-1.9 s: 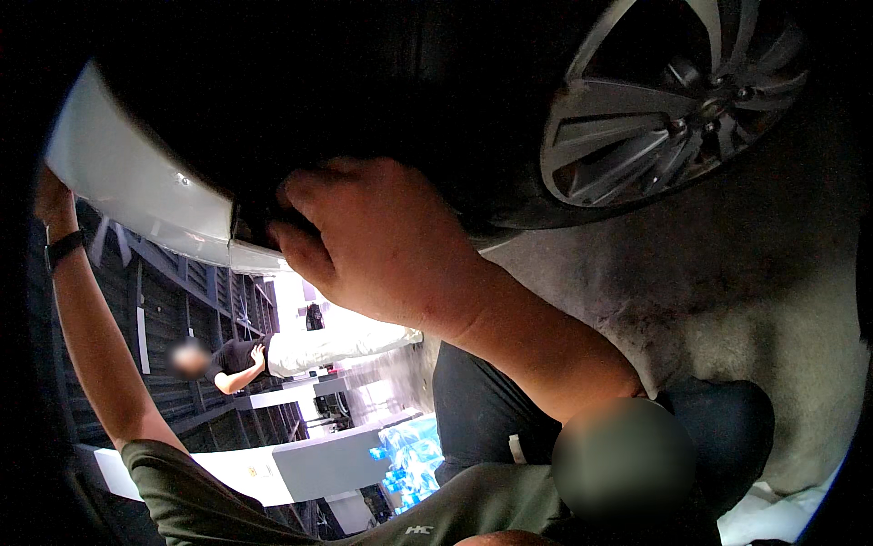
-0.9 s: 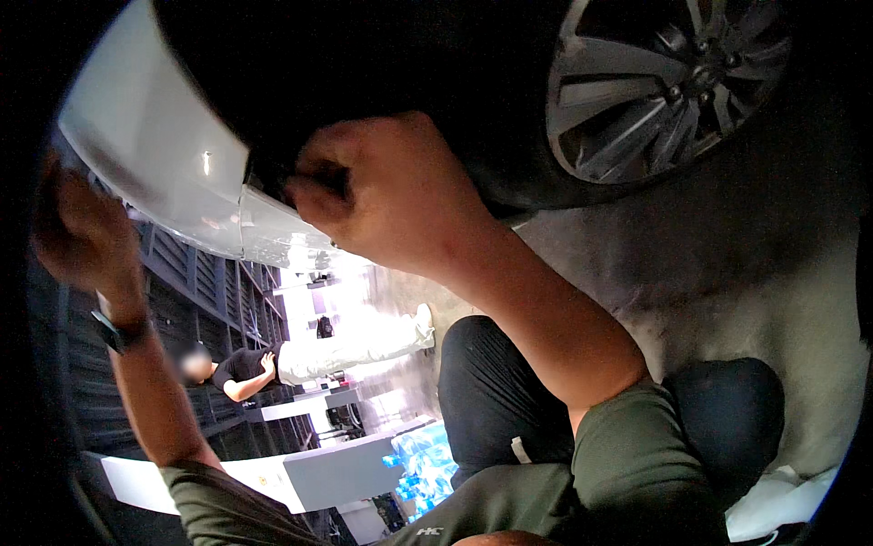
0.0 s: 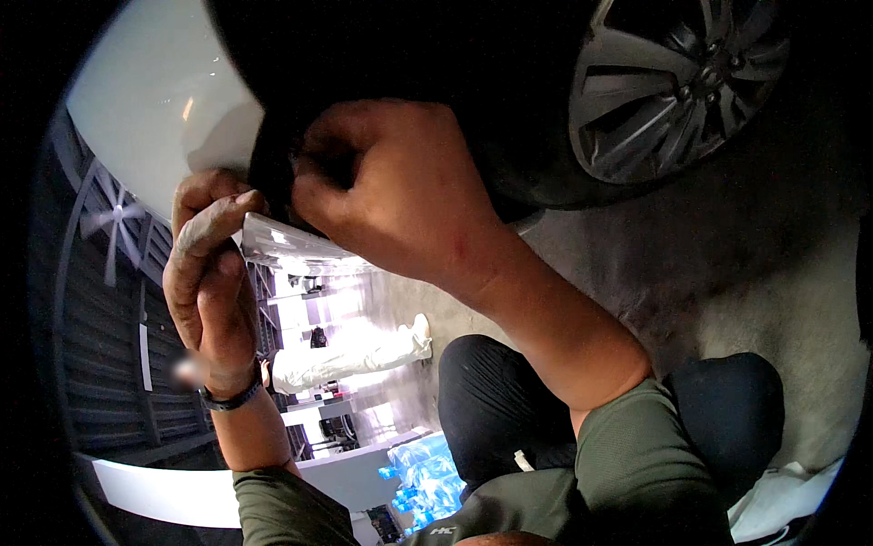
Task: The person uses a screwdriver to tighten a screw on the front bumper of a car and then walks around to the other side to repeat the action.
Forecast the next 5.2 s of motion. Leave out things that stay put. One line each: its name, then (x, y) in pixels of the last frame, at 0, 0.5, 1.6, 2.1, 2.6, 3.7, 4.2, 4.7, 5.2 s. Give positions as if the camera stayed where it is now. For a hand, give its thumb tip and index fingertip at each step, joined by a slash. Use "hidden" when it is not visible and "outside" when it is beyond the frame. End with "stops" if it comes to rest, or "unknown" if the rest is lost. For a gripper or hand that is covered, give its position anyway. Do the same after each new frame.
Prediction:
green-handled ratchet wrench: hidden hidden (362, 301) (336, 286) (370, 226) (476, 227) (465, 219) hidden hidden
white car front bumper: (297, 246) (287, 255) (239, 258) (258, 226) (283, 231) (288, 237) (273, 240) (268, 240) (268, 233)
left hand: (228, 266)/(239, 210) (234, 268)/(257, 218) (237, 275)/(209, 239) (248, 252)/(241, 211) (207, 286)/(225, 224) (182, 310)/(210, 236) (178, 309)/(217, 233) (180, 307)/(210, 237) (181, 301)/(219, 243)
right hand: (302, 179)/(319, 161) (303, 173)/(313, 147) (294, 264)/(318, 226) (302, 232)/(301, 202) (309, 253)/(326, 199) (326, 250)/(325, 195) (293, 255)/(310, 206) (274, 255)/(315, 216) (274, 246)/(315, 207)

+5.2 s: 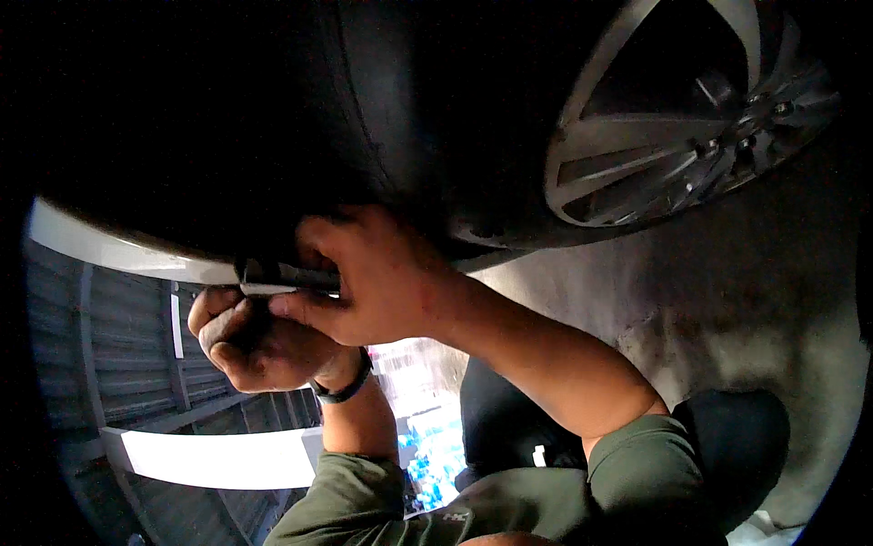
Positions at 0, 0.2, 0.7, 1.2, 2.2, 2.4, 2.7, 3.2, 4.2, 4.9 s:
green-handled ratchet wrench: hidden hidden hidden hidden hidden hidden hidden (418, 298) (381, 290) (384, 269)
white car front bumper: (284, 288) (282, 281) (289, 264) (295, 299) (323, 274) (332, 268) (341, 265) (380, 245) (301, 292) (314, 294)
left hand: (220, 356)/(243, 304) (219, 352)/(250, 318) (299, 383)/(307, 338) (388, 405)/(355, 391) (386, 399)/(351, 374) (366, 379)/(340, 356) (347, 380)/(333, 357) (297, 427)/(309, 407) (279, 322)/(270, 315) (296, 335)/(291, 331)
right hand: (291, 303)/(322, 263) (289, 303)/(322, 265) (305, 283)/(335, 254) (308, 260)/(341, 228) (346, 201)/(420, 213) (297, 180)/(394, 142) (310, 211)/(358, 135) (283, 251)/(356, 140) (271, 249)/(335, 152) (298, 228)/(345, 143)

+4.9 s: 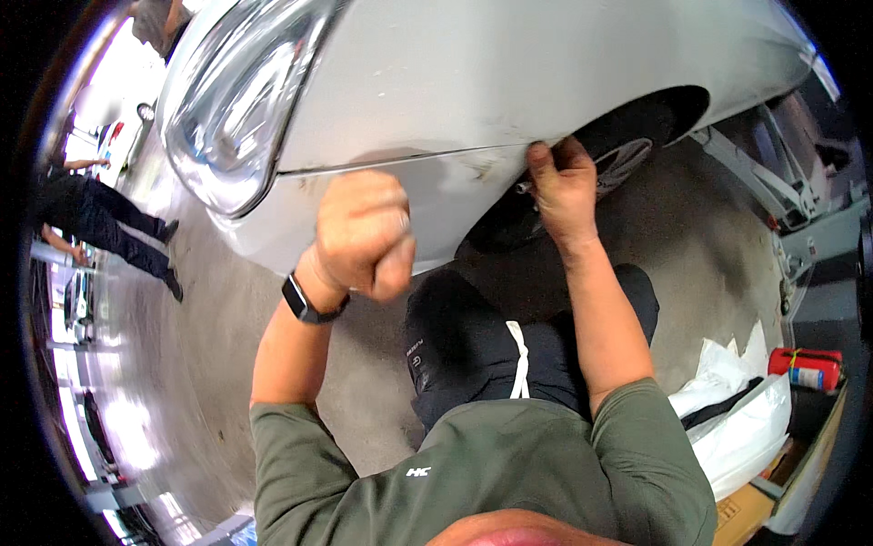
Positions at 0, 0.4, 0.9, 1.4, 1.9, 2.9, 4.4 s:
green-handled ratchet wrench: (527, 194) (508, 197) (506, 234) (488, 291) hidden hidden (565, 219)
white car front bumper: (416, 212) (354, 214) (480, 196) (479, 201) (465, 188) (480, 201) (407, 192)
left hand: (410, 243)/(387, 245) (480, 224)/(452, 225) (489, 207)/(439, 214) (491, 172)/(451, 186) (489, 166)/(448, 172) (484, 167)/(461, 177) (482, 182)/(486, 181)
right hand: (533, 147)/(531, 132) (511, 150)/(510, 130) (490, 169)/(487, 177) (486, 263)/(473, 259) (535, 312)/(523, 316) (495, 306)/(485, 309) (566, 196)/(545, 184)

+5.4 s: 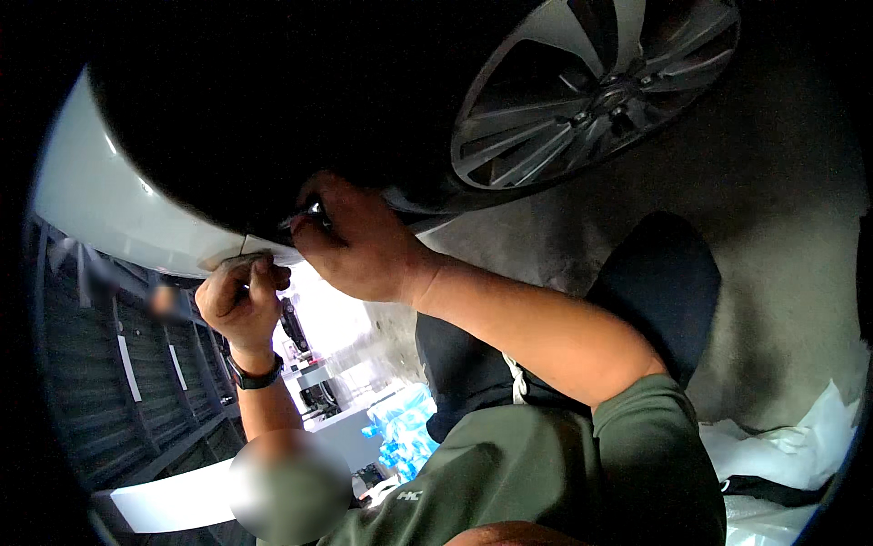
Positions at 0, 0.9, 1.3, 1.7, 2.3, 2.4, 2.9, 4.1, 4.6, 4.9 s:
green-handled ratchet wrench: (318, 212) (305, 219) (404, 240) (400, 239) (366, 223) (360, 220) (328, 205) (368, 255) (345, 234) (368, 247)
white car front bumper: (277, 254) (257, 257) (257, 258) (253, 257) (266, 244) (269, 247) (287, 242) (218, 308) (228, 310) (230, 310)
left hand: (258, 254)/(264, 261) (251, 262)/(255, 266) (249, 261)/(253, 267) (244, 261)/(255, 266) (257, 253)/(261, 259) (261, 250)/(266, 260) (271, 239)/(279, 254) (278, 248)/(274, 266) stops
right hand: (301, 223)/(305, 207) (294, 226)/(300, 218) (292, 238)/(278, 226) (285, 243)/(266, 227) (296, 244)/(278, 229) (310, 243)/(291, 220) (318, 214)/(299, 191) (341, 219)/(339, 212) (328, 211)/(333, 191) (338, 199)/(346, 199)

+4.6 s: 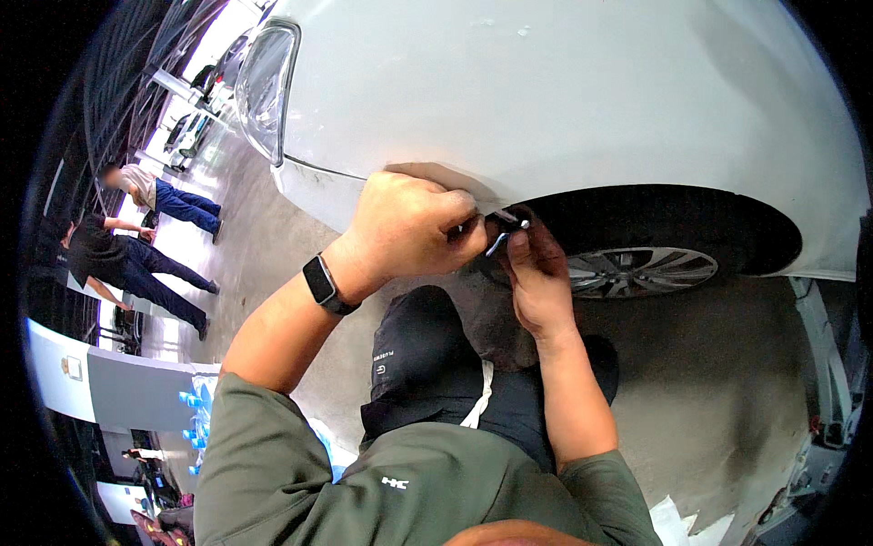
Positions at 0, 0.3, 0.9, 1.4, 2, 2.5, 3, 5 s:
green-handled ratchet wrench: (496, 246) (504, 265) (512, 261) (501, 240) (507, 281) (498, 247) (532, 285) hidden
white car front bumper: (330, 199) (331, 202) (329, 200) (337, 194) (335, 192) (330, 192) (319, 215) (342, 216)
left hand: (470, 220)/(443, 224) (473, 221)/(445, 227) (472, 219)/(444, 225) (472, 217)/(443, 223) (464, 214)/(437, 224) (472, 214)/(440, 222) (482, 223)/(449, 227) (517, 213)/(504, 208)
right hand: (518, 229)/(504, 213) (528, 229)/(506, 225) (526, 224)/(503, 229) (529, 220)/(505, 221) (509, 224)/(484, 236) (519, 217)/(496, 225) (536, 217)/(516, 233) (546, 216)/(561, 191)

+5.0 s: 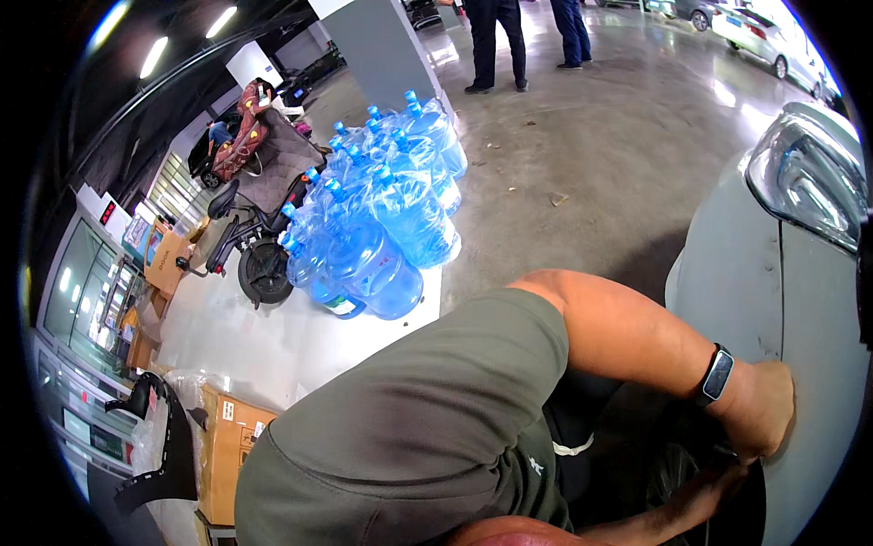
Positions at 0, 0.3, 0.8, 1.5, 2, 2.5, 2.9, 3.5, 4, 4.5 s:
green-handled ratchet wrench: hidden hidden (716, 457) (701, 470) (696, 463) (707, 460) (720, 455) (700, 465) (707, 459) (700, 461)
white car front bumper: (726, 280) (724, 274) (725, 275) (769, 304) (776, 324) (780, 333) (779, 336) (779, 335) (778, 342) (781, 343)
left hand: (746, 456)/(748, 441) (742, 454)/(746, 438) (741, 459)/(744, 440) (745, 442)/(745, 423) (749, 435)/(744, 419) (749, 438)/(746, 423) (749, 442)/(744, 424) (748, 443)/(744, 424) (748, 441)/(747, 426) (750, 436)/(748, 423)
right hand: (733, 461)/(747, 462) (748, 468)/(742, 450) (745, 464)/(744, 461) (749, 465)/(728, 449) (744, 455)/(727, 438) (747, 459)/(728, 442) (745, 461)/(736, 442) (748, 459)/(725, 444) (747, 460)/(731, 439) (748, 456)/(731, 438)

